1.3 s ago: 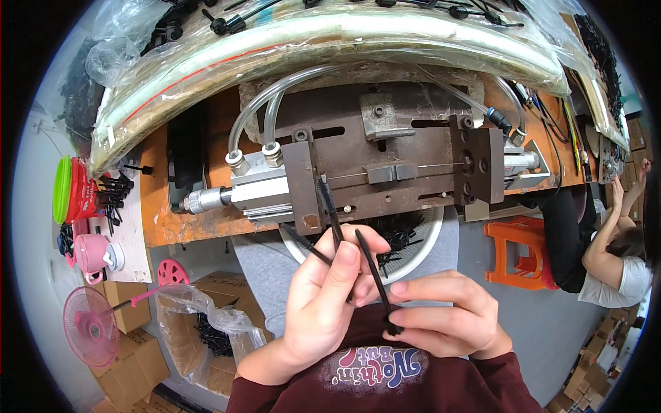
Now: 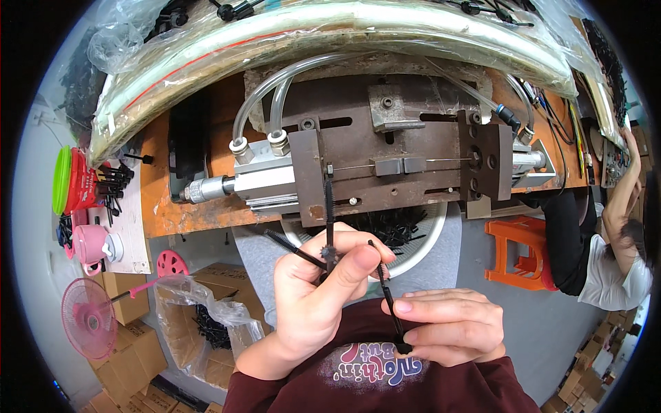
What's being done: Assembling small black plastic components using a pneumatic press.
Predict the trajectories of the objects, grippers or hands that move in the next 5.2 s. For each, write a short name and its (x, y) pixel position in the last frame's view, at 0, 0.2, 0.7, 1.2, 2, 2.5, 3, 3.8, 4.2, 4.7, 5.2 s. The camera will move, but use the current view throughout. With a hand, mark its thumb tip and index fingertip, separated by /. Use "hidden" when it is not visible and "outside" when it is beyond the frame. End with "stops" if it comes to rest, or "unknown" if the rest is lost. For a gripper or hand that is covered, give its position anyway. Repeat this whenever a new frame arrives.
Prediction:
black plastic rod with knob: (388, 297) (386, 294) (390, 292) (402, 280) (402, 166) (403, 174) hidden hidden hidden hidden hidden
black plastic rod with knob: (328, 254) (330, 248) (351, 267) (365, 250) (322, 229) (348, 247) (404, 168) (405, 188) hidden hidden hidden
black plastic rod with knob: (329, 215) (331, 212) (344, 229) (356, 229) (313, 243) (333, 261) (303, 251) (348, 256) (402, 166) (405, 165) hidden
black plastic rod with knob: (299, 252) (302, 249) (310, 255) (324, 250) (303, 265) (326, 281) (297, 274) (330, 269) (313, 271) (367, 225) (388, 241)
left hand: (366, 248)/(379, 256) (366, 250)/(381, 249) (377, 260)/(389, 253) (380, 255)/(394, 256) (327, 249)/(393, 281) (363, 263)/(412, 250) (334, 262)/(363, 258) (368, 267)/(402, 233) (358, 278)/(367, 233) (354, 301)/(344, 245) (395, 301)/(386, 270)
right hand: (403, 352)/(409, 333) (402, 345)/(405, 328) (392, 338)/(404, 325) (398, 318)/(412, 302) (416, 228)/(418, 219) (387, 314)/(372, 297) (409, 233)/(410, 217) (401, 313)/(388, 295) (416, 235)/(417, 220) (411, 249)/(419, 234) unknown

